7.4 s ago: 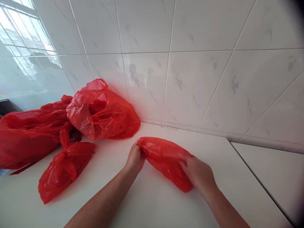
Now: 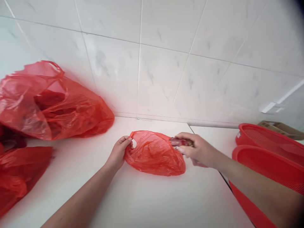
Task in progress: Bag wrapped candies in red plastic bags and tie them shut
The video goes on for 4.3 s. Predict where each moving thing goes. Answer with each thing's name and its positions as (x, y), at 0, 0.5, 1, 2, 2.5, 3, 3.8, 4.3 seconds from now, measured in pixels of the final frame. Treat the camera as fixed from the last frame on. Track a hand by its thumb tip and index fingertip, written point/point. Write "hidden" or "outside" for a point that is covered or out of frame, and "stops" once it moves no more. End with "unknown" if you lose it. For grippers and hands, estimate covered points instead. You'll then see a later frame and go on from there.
small red plastic bag: (154, 154) (150, 152) (154, 149) (165, 146) (164, 155) stops
handful of wrapped candies: (182, 142) (148, 150) (151, 145) hidden hidden hidden hidden hidden
left hand: (133, 138)/(131, 143) (130, 136)/(127, 141) (128, 135)/(126, 137) (145, 117)/(142, 111) (159, 134)/(160, 127) (153, 135)/(154, 139) (154, 138)/(154, 141) (148, 150)/(150, 153)
right hand: (177, 148)/(173, 144) (164, 142)/(163, 140) (179, 145)/(177, 141) (184, 116)/(180, 122) (159, 129)/(155, 138) (166, 133)/(159, 140) (164, 132)/(159, 131) (171, 128)/(171, 127)

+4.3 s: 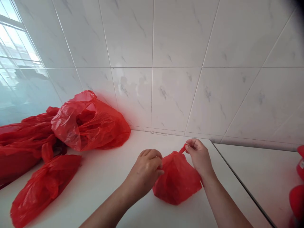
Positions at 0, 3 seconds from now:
left hand: (158, 171)/(160, 176) (133, 161)/(134, 151)
right hand: (186, 146)/(186, 145) (186, 155)/(186, 156)

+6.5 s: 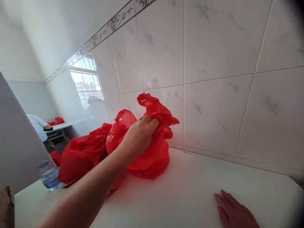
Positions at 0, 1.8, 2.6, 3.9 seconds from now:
small red plastic bag: hidden (204, 201) (224, 227) outside
bunch of crumpled red bags: (158, 115) (187, 180) stops
left hand: (149, 129)/(153, 132) (185, 189)/(183, 186) (177, 222)/outside outside

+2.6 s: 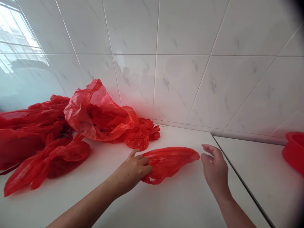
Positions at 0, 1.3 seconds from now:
small red plastic bag: (169, 162) (169, 181)
left hand: (139, 168)/(143, 175) (153, 175)/(156, 180)
right hand: (199, 156)/(199, 148) (182, 167)/(179, 171)

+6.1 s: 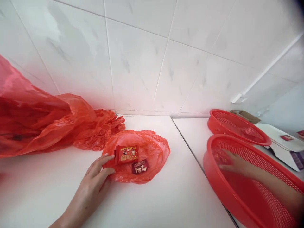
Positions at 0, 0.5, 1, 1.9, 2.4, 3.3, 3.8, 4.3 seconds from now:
small red plastic bag: (139, 155) (139, 155) (138, 156) (137, 155) (137, 138) (129, 155) (133, 151) (132, 154)
left hand: (109, 175)/(114, 174) (109, 175)/(114, 173) (109, 176)/(116, 173) (102, 171)/(112, 168) (76, 127)/(74, 120) (128, 131)/(126, 122) (117, 128)/(115, 133) (120, 131)/(117, 136)

